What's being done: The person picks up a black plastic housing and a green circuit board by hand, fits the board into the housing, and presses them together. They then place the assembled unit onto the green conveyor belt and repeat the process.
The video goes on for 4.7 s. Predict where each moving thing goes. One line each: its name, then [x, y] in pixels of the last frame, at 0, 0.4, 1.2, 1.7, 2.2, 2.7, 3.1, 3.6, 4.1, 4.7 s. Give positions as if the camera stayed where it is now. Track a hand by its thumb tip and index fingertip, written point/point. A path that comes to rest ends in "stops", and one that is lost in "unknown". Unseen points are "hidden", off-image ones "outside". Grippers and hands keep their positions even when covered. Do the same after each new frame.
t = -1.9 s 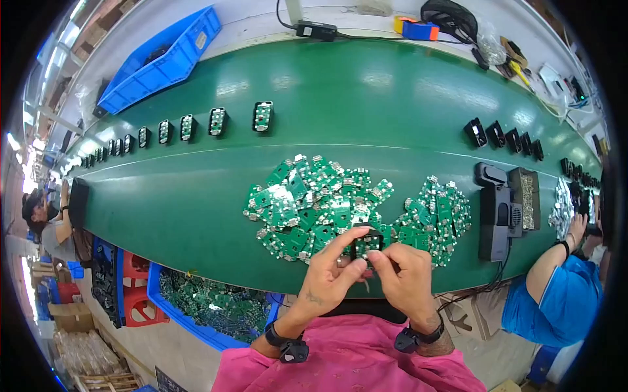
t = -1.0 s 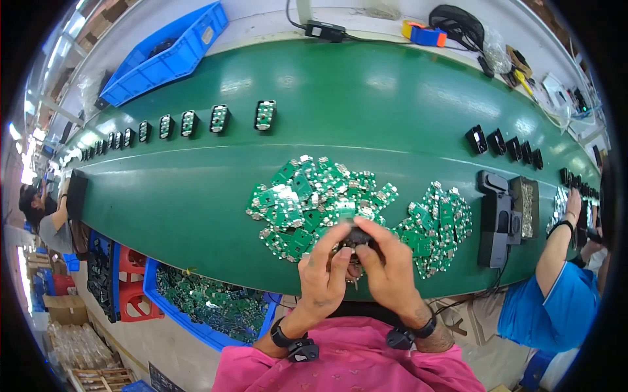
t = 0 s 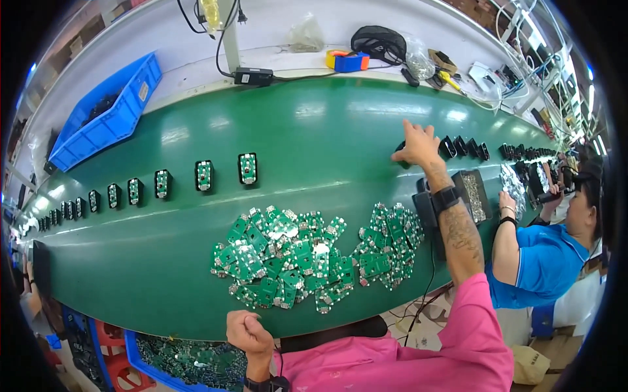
black plastic housing: [403, 154] [363, 220] [325, 294] [346, 298] [354, 285] [361, 282] [366, 280] [359, 279] stops
green circuit board: hidden hidden [370, 264] [371, 259] [366, 297] [359, 297] [360, 293] [363, 284] [357, 290] [360, 290]
left hand: [243, 314]/[249, 316] [343, 313]/[317, 298] [330, 305]/[336, 297] [352, 303]/[357, 297] [356, 303]/[365, 288] [366, 309]/[349, 266] [365, 301]/[357, 267] [358, 296]/[348, 264] [351, 301]/[352, 272] [353, 300]/[364, 268]
right hand: [399, 158]/[407, 125] [367, 236]/[373, 202] [385, 274]/[381, 260] [384, 267]/[383, 257] [377, 287]/[371, 284] [370, 288]/[376, 278] [365, 296]/[360, 290] [368, 297]/[367, 291] [369, 297]/[370, 291] [372, 298]/[372, 292]

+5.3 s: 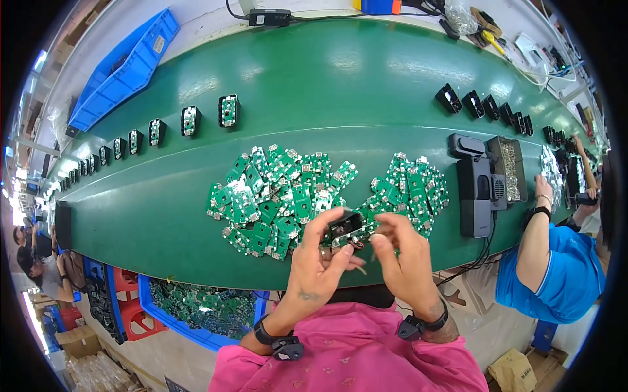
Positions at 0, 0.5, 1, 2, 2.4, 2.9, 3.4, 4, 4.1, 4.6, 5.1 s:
black plastic housing: [344, 227] [353, 237] [349, 229] [336, 223] [329, 227] [328, 230] [273, 136] [228, 108] stops
green circuit board: [351, 238] [369, 248] [359, 261] [341, 234] [328, 234] [297, 178] [273, 136] [228, 107] stops
black plastic housing: [448, 98] [448, 98] [448, 98] [448, 98] [448, 98] [448, 98] [448, 98] [448, 98] [430, 89] [328, 241] [321, 256]
left hand: [352, 253]/[339, 211] [357, 267]/[356, 222] [351, 252]/[349, 215] [334, 244]/[327, 201] [327, 234]/[324, 209] [327, 246]/[323, 227] [240, 243]/[220, 230] [232, 253]/[234, 253] [240, 255]/[243, 262] [351, 268]/[330, 233] [339, 273]/[337, 257]
right hand: [374, 237]/[376, 233] [376, 243]/[375, 251] [362, 257]/[369, 265] [352, 229]/[361, 237] [344, 231]/[353, 232] [338, 244]/[336, 218] [291, 128]/[289, 112] [354, 85]/[360, 57] [418, 95]/[424, 58] [330, 267]/[338, 215] [358, 272]/[360, 257]

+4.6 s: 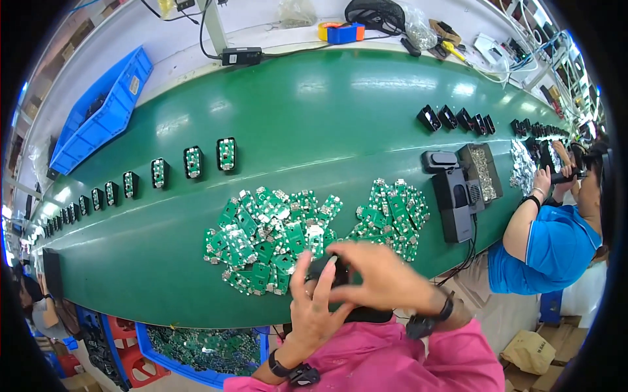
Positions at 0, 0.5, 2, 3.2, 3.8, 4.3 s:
black plastic housing: [329, 271] [323, 286] [338, 271] [335, 265] [325, 258] [336, 261]
green circuit board: hidden [349, 290] [335, 280] [339, 278] [335, 264] [331, 268]
left hand: [351, 292]/[329, 264] [340, 298]/[337, 284] [341, 287]/[329, 252] [333, 283]/[323, 255] [325, 275]/[328, 250] [333, 278]/[321, 243]
right hand: [332, 294]/[332, 246] [358, 294]/[357, 280] [351, 279]/[347, 267] [350, 283]/[355, 282] [341, 274]/[342, 274] [339, 265]/[341, 257]

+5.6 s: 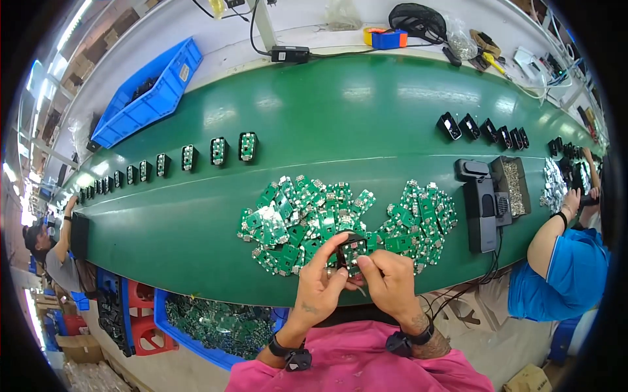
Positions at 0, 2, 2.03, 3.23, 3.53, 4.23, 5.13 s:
black plastic housing: [351, 251] [292, 143] [295, 139] [265, 143] stops
green circuit board: [354, 257] [293, 143] [295, 139] [265, 142] stops
black plastic housing: [448, 126] [448, 126] [448, 126] [364, 236] [344, 262] [365, 262] [355, 249]
green circuit board: hidden hidden hidden hidden [398, 244] [405, 242] [368, 264]
left hand: [346, 266]/[345, 235] [261, 267]/[261, 262] [262, 268]/[263, 264] [369, 274]/[346, 236] [361, 286]/[343, 240] [376, 277]/[376, 268] [368, 270]/[353, 234]
right hand: [360, 259]/[369, 272] [298, 142]/[296, 142] [300, 138]/[299, 135] [370, 252]/[374, 211] [405, 256]/[407, 224] [410, 248]/[417, 231] [384, 273]/[383, 261]

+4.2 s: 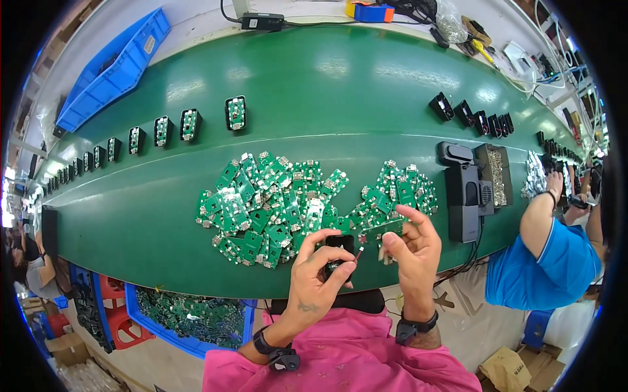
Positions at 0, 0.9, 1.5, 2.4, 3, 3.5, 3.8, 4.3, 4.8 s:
black plastic housing: [339, 253] [325, 240] [339, 247] [347, 248] [352, 247] [326, 237] [331, 262] [334, 268] [324, 244]
green circuit board: [383, 228] [341, 252] [338, 255] [350, 263] [355, 256] [358, 250] [359, 247] [362, 252] [341, 266]
left hand: [350, 266]/[350, 256] [341, 259]/[323, 218] [342, 261]/[335, 220] [342, 269]/[341, 235] [344, 267]/[356, 238] [339, 256]/[333, 219] [344, 273]/[347, 227] [347, 273]/[353, 230] [329, 262]/[328, 231]
right hand: [388, 235]/[396, 216] [358, 262]/[358, 249] [352, 259]/[350, 248] [358, 273]/[362, 270] [359, 270]/[360, 267] [364, 250]/[367, 235] [374, 242]/[376, 242] [371, 252]/[376, 244] [345, 274]/[346, 278]

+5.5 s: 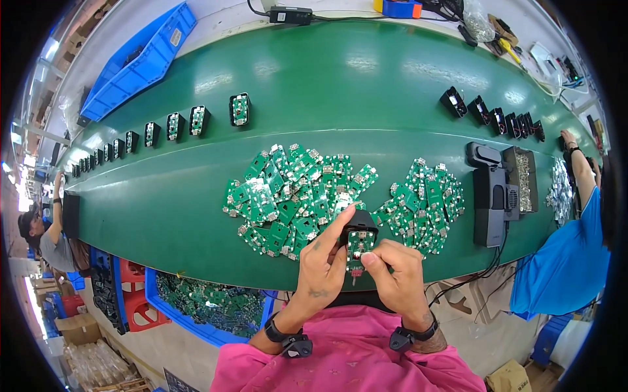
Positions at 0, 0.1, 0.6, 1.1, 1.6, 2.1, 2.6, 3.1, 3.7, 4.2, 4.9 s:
black plastic housing: [359, 229] [362, 230] [354, 229] [345, 238] [346, 237] [340, 236] [349, 265] [348, 229] [306, 138] [246, 107] [235, 110]
green circuit board: [360, 249] [359, 249] [355, 237] [345, 243] [344, 250] [339, 246] [347, 239] [356, 229] [307, 137] [245, 107] [235, 109]
black plastic housing: [453, 102] [453, 102] [453, 102] [453, 102] [453, 102] [453, 102] [453, 102] [453, 102] [453, 102] [453, 102] [350, 139]
left hand: [345, 250]/[350, 210] [342, 248]/[351, 209] [345, 249]/[344, 212] [338, 240]/[338, 220] [340, 245]/[338, 221] [333, 241]/[335, 220] [349, 274]/[341, 260] [302, 238]/[312, 210] [286, 252]/[227, 194] [298, 258]/[257, 190] [308, 260]/[244, 199]
right hand: [365, 255]/[371, 262] [363, 254]/[369, 261] [361, 242]/[370, 255] [354, 247]/[354, 218] [350, 250]/[357, 224] [348, 246]/[350, 220] [345, 270]/[352, 262] [367, 215]/[357, 222] [345, 129]/[344, 124] [271, 101]/[279, 88] [374, 156]/[383, 122]

